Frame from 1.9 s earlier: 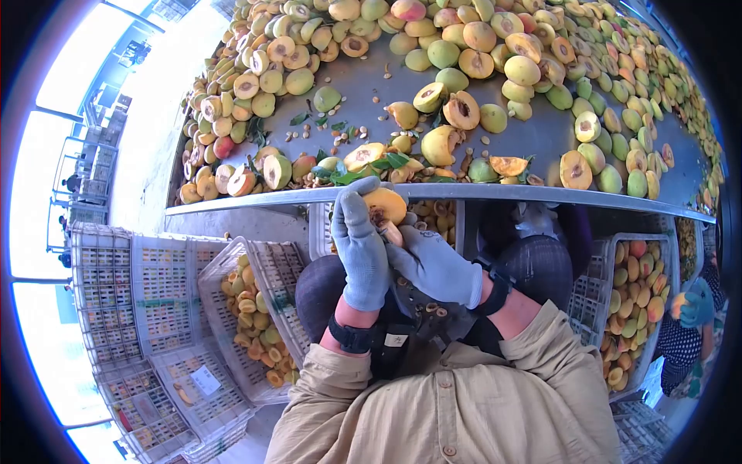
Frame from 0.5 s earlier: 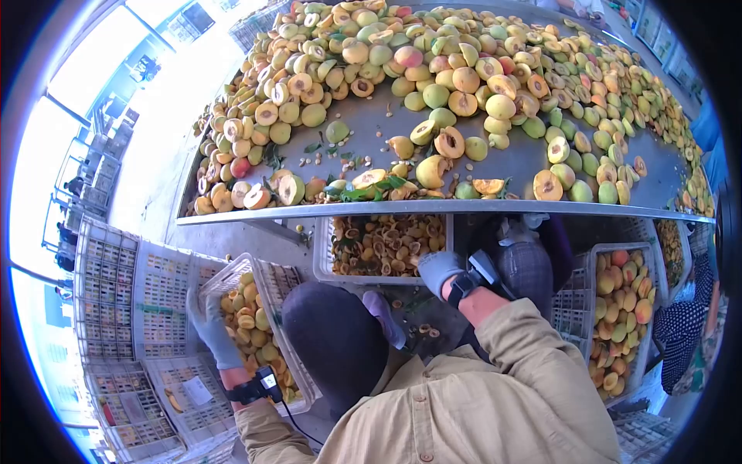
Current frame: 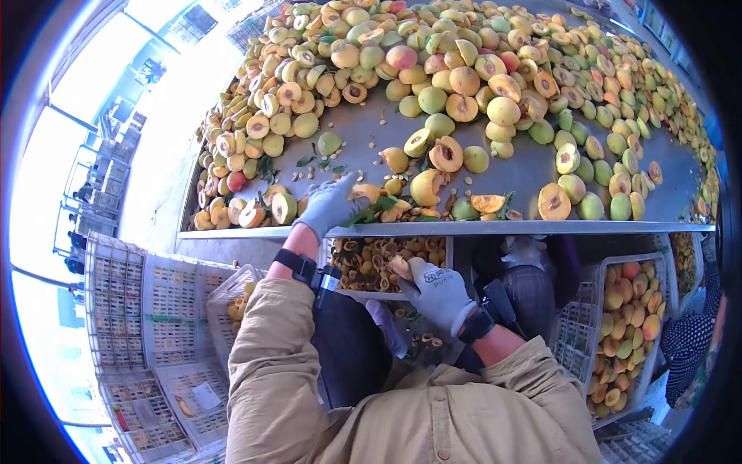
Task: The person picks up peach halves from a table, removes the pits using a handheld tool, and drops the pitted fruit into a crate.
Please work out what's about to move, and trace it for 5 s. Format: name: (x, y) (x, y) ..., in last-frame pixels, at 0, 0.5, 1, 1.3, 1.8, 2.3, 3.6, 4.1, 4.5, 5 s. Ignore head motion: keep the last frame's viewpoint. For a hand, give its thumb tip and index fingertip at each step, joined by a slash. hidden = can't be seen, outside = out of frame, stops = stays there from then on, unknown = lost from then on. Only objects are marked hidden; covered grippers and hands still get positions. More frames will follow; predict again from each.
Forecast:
wooden-handled pitting tool: (400, 267) (427, 236) (370, 242) (348, 254) (357, 271) (356, 259) (353, 264) (348, 278) (357, 289) (339, 295)
large yellow peach half: (364, 193) (340, 200) (335, 257) (313, 259) (315, 256) (331, 251) (326, 255) (337, 258) (353, 268) (340, 269)
left hand: (366, 202)/(357, 174) (347, 201)/(332, 183) (345, 267)/(323, 240) (318, 259)/(296, 246) (313, 262)/(308, 241) (298, 250)/(326, 229) (295, 258)/(312, 234) (307, 252)/(322, 235) (324, 252)/(344, 243) (304, 253)/(333, 242)
right hand: (402, 280)/(414, 273) (414, 256)/(422, 249) (359, 260)/(375, 258) (338, 275)/(344, 269) (360, 287)/(370, 276) (356, 279)/(374, 271) (350, 284)/(365, 277) (341, 295)/(352, 302) (354, 304)/(367, 317) (344, 293)/(351, 320)

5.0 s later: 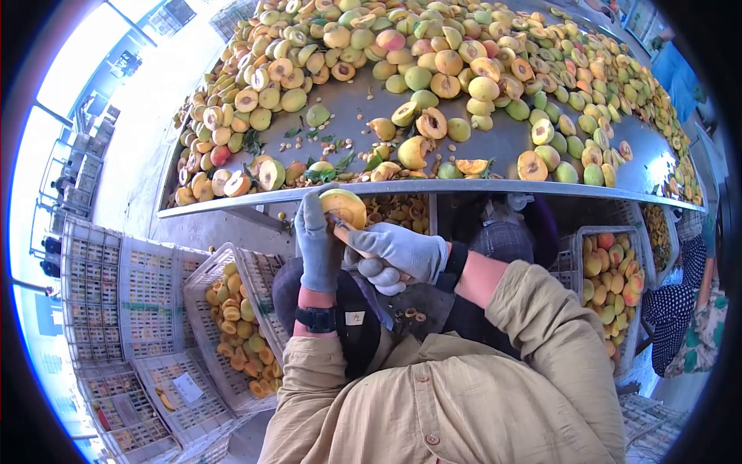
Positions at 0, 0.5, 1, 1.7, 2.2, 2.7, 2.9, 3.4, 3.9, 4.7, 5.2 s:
wooden-handled pitting tool: (344, 233) (362, 237) (377, 236) (396, 221) (396, 182) (350, 175) (369, 161) (379, 179) (357, 216) (354, 230) (333, 233)
large yellow peach half: (342, 211) (203, 263) hidden hidden hidden hidden hidden hidden hidden hidden hidden
yellow-green peach half: (406, 113) (406, 113) (406, 113) (405, 97) (339, 196) (355, 222) (346, 205) (342, 204) (338, 204) (349, 213) (329, 210)
left hand: (308, 194)/(335, 188) (183, 269)/(192, 254) (295, 176)/(296, 157) (413, 102)/(405, 89) (334, 188)/(333, 173) (344, 217)/(344, 193) (341, 219)/(342, 183) (337, 203)/(329, 187) (300, 200)/(326, 184) (320, 198)/(342, 190) (292, 201)/(329, 196)
right hand: (351, 230)/(355, 261) (361, 250)/(370, 253) (388, 241)/(385, 240) (409, 231)/(415, 227) (387, 202)/(389, 202) (346, 195)/(354, 190) (360, 180)/(366, 178) (374, 196)/(382, 187) (355, 235)/(372, 226) (356, 245)/(369, 264) (341, 231)/(337, 257)

